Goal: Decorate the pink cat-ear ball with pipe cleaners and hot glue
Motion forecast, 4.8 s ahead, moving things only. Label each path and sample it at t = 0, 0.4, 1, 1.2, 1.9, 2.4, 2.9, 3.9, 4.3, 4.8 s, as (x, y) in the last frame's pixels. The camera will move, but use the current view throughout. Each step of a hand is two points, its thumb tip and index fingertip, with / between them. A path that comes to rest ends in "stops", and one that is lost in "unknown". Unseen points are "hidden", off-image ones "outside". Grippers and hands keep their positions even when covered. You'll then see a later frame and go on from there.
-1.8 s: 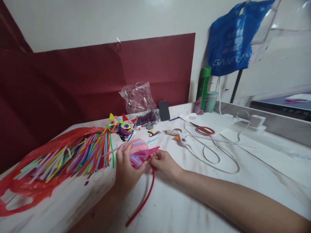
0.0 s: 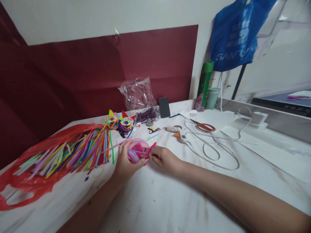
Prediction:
pink cat-ear ball: (138, 152) (136, 152) (143, 157) (142, 156) (142, 155) (141, 156) (141, 155) (139, 154) stops
red pipe cleaner: hidden (173, 141) (165, 124) (168, 124) (124, 166) (128, 147) (117, 154) (116, 158) (114, 160) (114, 157)
left hand: (140, 157)/(132, 140) (138, 152)/(128, 141) (144, 154)/(137, 147) (145, 155)/(136, 146) (144, 158)/(134, 144) (142, 152)/(133, 144) (141, 152)/(133, 143) (138, 148)/(133, 142) (139, 149)/(133, 142) (136, 147)/(133, 142)
right hand: (154, 158)/(151, 162) (150, 155)/(146, 157) (151, 151)/(148, 153) (151, 151)/(150, 154) (153, 153)/(153, 157) (149, 156)/(150, 160) (149, 156)/(145, 155) (151, 158)/(143, 154) (149, 157)/(142, 154) (149, 151)/(150, 147)

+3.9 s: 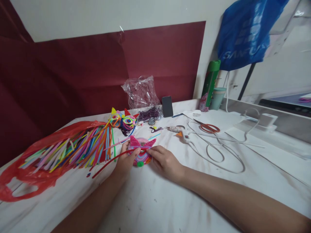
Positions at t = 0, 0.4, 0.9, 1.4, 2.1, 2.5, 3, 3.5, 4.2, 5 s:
red pipe cleaner: (118, 156) (115, 157) (116, 155) (123, 152) (128, 163) (118, 162) (119, 164) (117, 166) (119, 174) (115, 172)
left hand: (140, 147)/(135, 140) (141, 147)/(135, 140) (138, 146)/(135, 140) (145, 151)/(139, 141) (147, 155)/(137, 141) (147, 156)/(137, 142) (148, 161)/(138, 142) (148, 158)/(137, 142) (144, 153)/(137, 142) unknown
right hand: (152, 157)/(144, 152) (151, 156)/(143, 153) (151, 150)/(152, 145) (151, 150)/(152, 146) (154, 152)/(153, 155) (153, 152)/(152, 156) (154, 152)/(153, 156) (151, 152)/(154, 155) (153, 157)/(142, 151) (152, 158)/(143, 153)

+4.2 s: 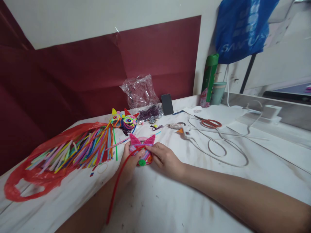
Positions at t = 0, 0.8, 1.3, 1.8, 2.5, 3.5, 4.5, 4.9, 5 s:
red pipe cleaner: (120, 172) (116, 170) (114, 163) (115, 170) (121, 178) (176, 180) (174, 178) (173, 166) (160, 149)
right hand: (153, 154)/(142, 149) (152, 155)/(143, 151) (152, 153)/(145, 151) (153, 156)/(143, 151) (152, 152)/(150, 156) (152, 155)/(149, 158) (151, 156)/(152, 157) (150, 147)/(153, 152) (153, 141)/(153, 147)

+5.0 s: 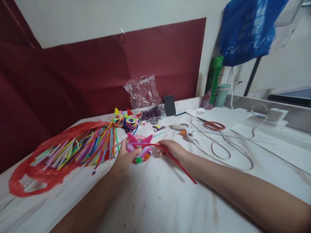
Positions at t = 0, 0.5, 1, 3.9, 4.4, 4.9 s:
red pipe cleaner: (163, 149) (158, 139) (165, 140) (180, 155) (179, 157) (177, 152)
white hot glue gun: (183, 129) (183, 129) (183, 129) (181, 128) (180, 130) (189, 107)
right hand: (156, 141)/(156, 147) (158, 144)/(156, 146) (154, 157)/(144, 149) (185, 129)/(190, 133) (186, 134)/(190, 138) (195, 118)/(193, 117)

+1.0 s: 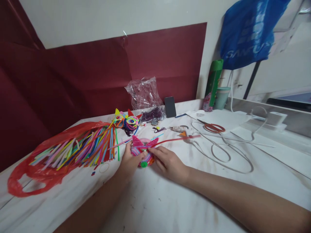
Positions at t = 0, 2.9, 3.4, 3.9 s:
red pipe cleaner: (165, 141) (180, 157) (179, 159) (177, 153)
white hot glue gun: (184, 131) (181, 129) (180, 132) (190, 109)
right hand: (155, 158)/(145, 150) (185, 130)/(190, 134) (186, 136)/(190, 140) (196, 120)/(194, 119)

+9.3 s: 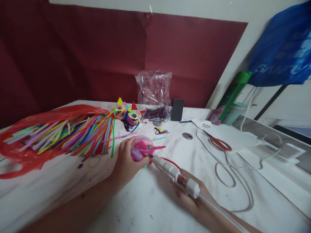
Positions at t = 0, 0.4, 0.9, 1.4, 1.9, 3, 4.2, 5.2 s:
right hand: (174, 185)/(181, 192) (174, 186)/(181, 192) (174, 183)/(181, 190) (174, 186)/(180, 191) (175, 183)/(178, 188) (174, 184)/(174, 186) (174, 183)/(177, 189) (175, 181)/(176, 187)

